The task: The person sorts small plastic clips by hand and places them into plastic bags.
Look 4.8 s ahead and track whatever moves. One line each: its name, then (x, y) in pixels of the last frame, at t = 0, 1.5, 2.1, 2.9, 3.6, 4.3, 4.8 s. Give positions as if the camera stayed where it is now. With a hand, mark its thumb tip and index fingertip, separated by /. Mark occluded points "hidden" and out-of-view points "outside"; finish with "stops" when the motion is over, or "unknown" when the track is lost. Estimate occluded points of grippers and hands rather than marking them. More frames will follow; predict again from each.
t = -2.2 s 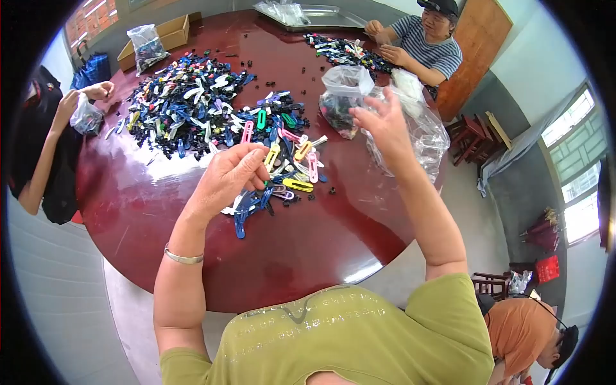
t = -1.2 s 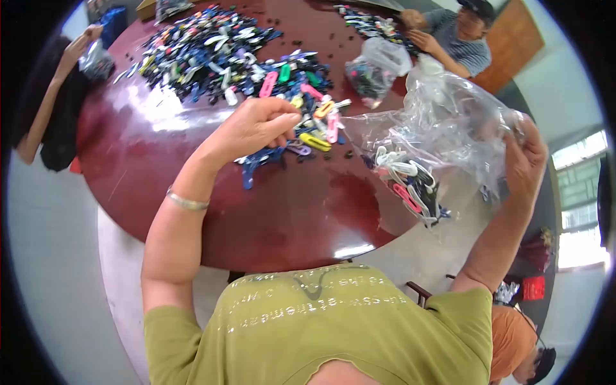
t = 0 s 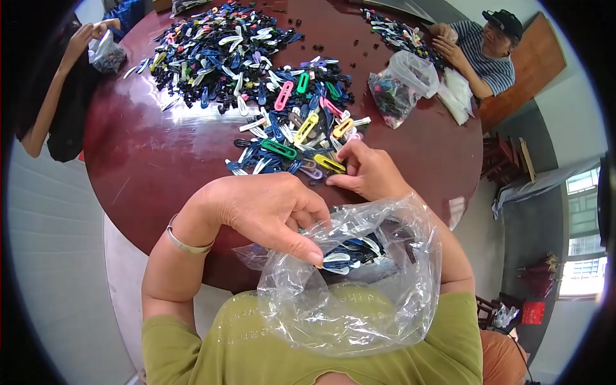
large clear plastic bag of clips: (348, 274) (349, 251) (356, 251) (326, 201) (314, 189) (324, 196) (320, 196)
small pile of mixed hair clips: (296, 125) (294, 92) (312, 93) stops
orange hair clip: (343, 127) (324, 100) (327, 110) stops
left hand: (312, 267)/(319, 228) (272, 116)/(244, 91) (301, 210)/(288, 197) (253, 125)/(246, 127) (259, 100)/(264, 111) (249, 90)/(251, 116) (260, 116)/(256, 94)
right hand: (333, 180)/(344, 157) (306, 108)/(323, 90) (391, 193)/(373, 164) (372, 129)/(356, 95) (353, 267)/(354, 197) (371, 113)/(369, 109) (360, 103)/(359, 102)

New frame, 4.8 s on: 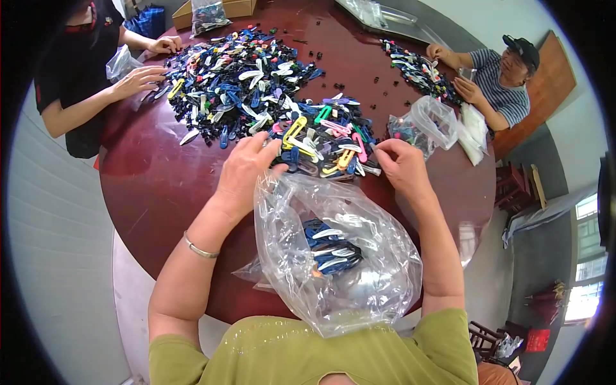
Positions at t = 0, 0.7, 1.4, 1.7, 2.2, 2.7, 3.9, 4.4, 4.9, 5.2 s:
light pink hair clip: (336, 127) (336, 127) (338, 134) (357, 135) (322, 254) stops
orange hair clip: (345, 159) (345, 159) (345, 159) (345, 159) (345, 159) (345, 159) (344, 139) (349, 138) (334, 255) (334, 255)
grey hair clip: hidden hidden hidden hidden (351, 149) (367, 133) hidden hidden hidden hidden
left hand: (280, 166)/(277, 142) (317, 157)/(324, 125) (313, 162)/(318, 142) (315, 155)/(314, 141) (314, 154)/(311, 138) (311, 151)/(309, 136) (313, 147)/(312, 138) (307, 152)/(306, 136) (308, 146)/(304, 140) (311, 147)/(308, 135)
right hand: (379, 153)/(378, 151) (364, 148)/(362, 140) (352, 126)/(348, 121) (378, 159)/(381, 158) (363, 149)/(360, 142) (373, 135)/(370, 136) (361, 132)/(357, 136) (387, 138)/(381, 141) (372, 152)/(377, 150) (371, 152)/(377, 150)

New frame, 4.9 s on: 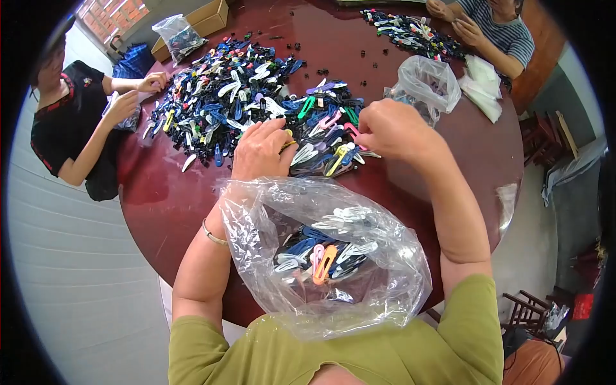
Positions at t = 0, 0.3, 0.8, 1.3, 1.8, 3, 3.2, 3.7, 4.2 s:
yellow hair clip: (288, 141) (287, 141) (285, 142) (282, 143) (292, 146) (315, 270) stops
white hair clip: (304, 154) (304, 154) (298, 161) (309, 167) (318, 265) stops
olive grey hair clip: hidden hidden hidden hidden hidden (284, 140) (293, 138) (306, 179) hidden
left hand: (292, 145)/(287, 140) (295, 147)/(290, 134) (291, 146)/(285, 135) (282, 149)/(272, 140) (299, 152)/(292, 140) (272, 144)/(268, 141) (277, 150)/(277, 144) (269, 156)/(258, 152) (273, 148)/(268, 145)
right hand: (364, 135)/(369, 131) (363, 135)/(370, 131) (307, 159)/(308, 150) (331, 156)/(342, 156) (305, 144)/(306, 140) (307, 145)/(306, 129) (307, 138)/(305, 125) (332, 158)/(339, 158) (307, 142)/(310, 126)

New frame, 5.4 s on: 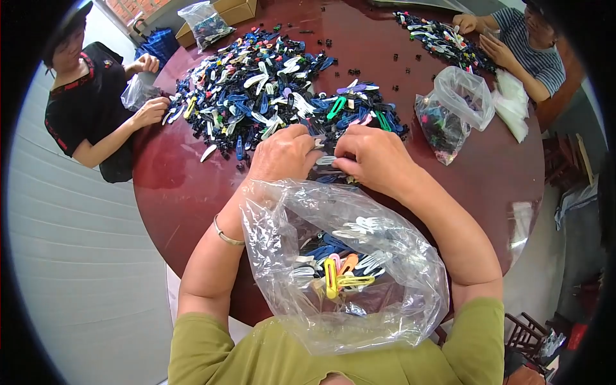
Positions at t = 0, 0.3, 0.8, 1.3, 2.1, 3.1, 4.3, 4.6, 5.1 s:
pale grey hair clip: (326, 161) (330, 155) (341, 200) hidden hidden hidden hidden hidden hidden
black hair clip: hidden hidden hidden (341, 144) (358, 273) stops
left hand: (316, 155)/(308, 148) (313, 147)/(304, 143) (308, 150)/(305, 146) (313, 149)/(308, 146) (307, 145)/(304, 139) (310, 146)/(307, 143) (301, 139)/(300, 129) (293, 134)/(291, 127) (287, 145)/(289, 139)
right hand: (339, 165)/(345, 156) (345, 151)/(352, 148) (374, 193)/(374, 182) (350, 150)/(354, 139) (355, 200)/(354, 188) (346, 140)/(339, 126) (337, 155)/(343, 151) (342, 143)/(347, 142) (333, 155)/(330, 147)

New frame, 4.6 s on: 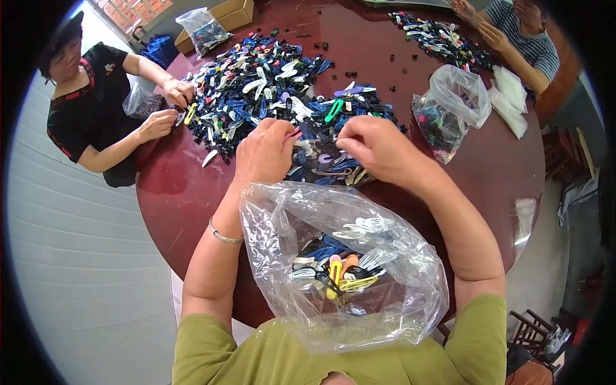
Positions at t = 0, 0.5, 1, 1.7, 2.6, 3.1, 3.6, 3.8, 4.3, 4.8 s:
brown hair clip: hidden hidden hidden hidden hidden hidden (318, 153) (318, 153) (315, 146) (310, 138)
left hand: (292, 138)/(289, 131) (286, 148)/(288, 143) (293, 150)/(289, 145) (300, 153)/(294, 151) (293, 154)/(292, 151) (295, 149)/(289, 149) (293, 151)/(289, 146) (302, 155)/(299, 146) (308, 153)/(308, 140) (306, 140)/(304, 133)
right hand: (340, 145)/(344, 144) (331, 157)/(327, 149) (333, 166)/(332, 154) (315, 163)/(325, 155) (323, 147)/(316, 131) (334, 150)/(335, 144) (344, 147)/(339, 140) (348, 144)/(339, 138) (340, 128)/(339, 121) (343, 146)/(335, 131)

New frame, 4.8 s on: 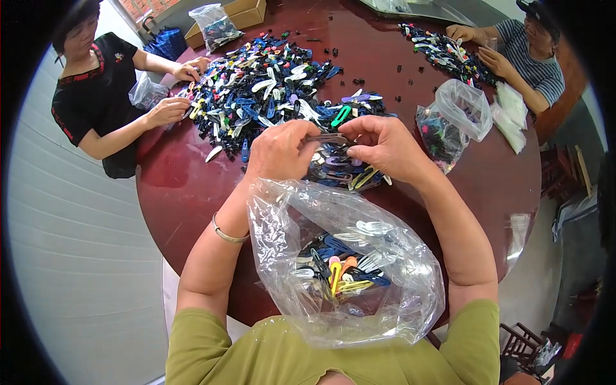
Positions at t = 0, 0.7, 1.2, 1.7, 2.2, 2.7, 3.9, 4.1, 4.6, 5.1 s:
brown hair clip: (325, 139) (317, 149) (318, 150) (314, 146) (311, 151) (314, 152) (337, 279) stops
lilac hair clip: hidden hidden hidden hidden hidden (343, 162) (343, 162) (343, 162) (341, 161) (364, 242)
left hand: (313, 142)/(312, 135) (302, 155)/(302, 153) (300, 156)/(299, 152) (300, 153)/(296, 149) (299, 153)/(298, 152) (298, 154)/(296, 151) (313, 153)/(306, 145) (309, 154)/(303, 145) (305, 157)/(304, 145) (301, 155)/(299, 145)
right hand: (349, 150)/(342, 135) (353, 148)/(352, 137) (354, 158)/(356, 151) (362, 145)/(366, 148) (354, 157)/(354, 154) (356, 150)/(356, 149) (368, 233)/(364, 213) (370, 156)/(371, 149) (365, 157)/(368, 151) (393, 222)/(393, 216)

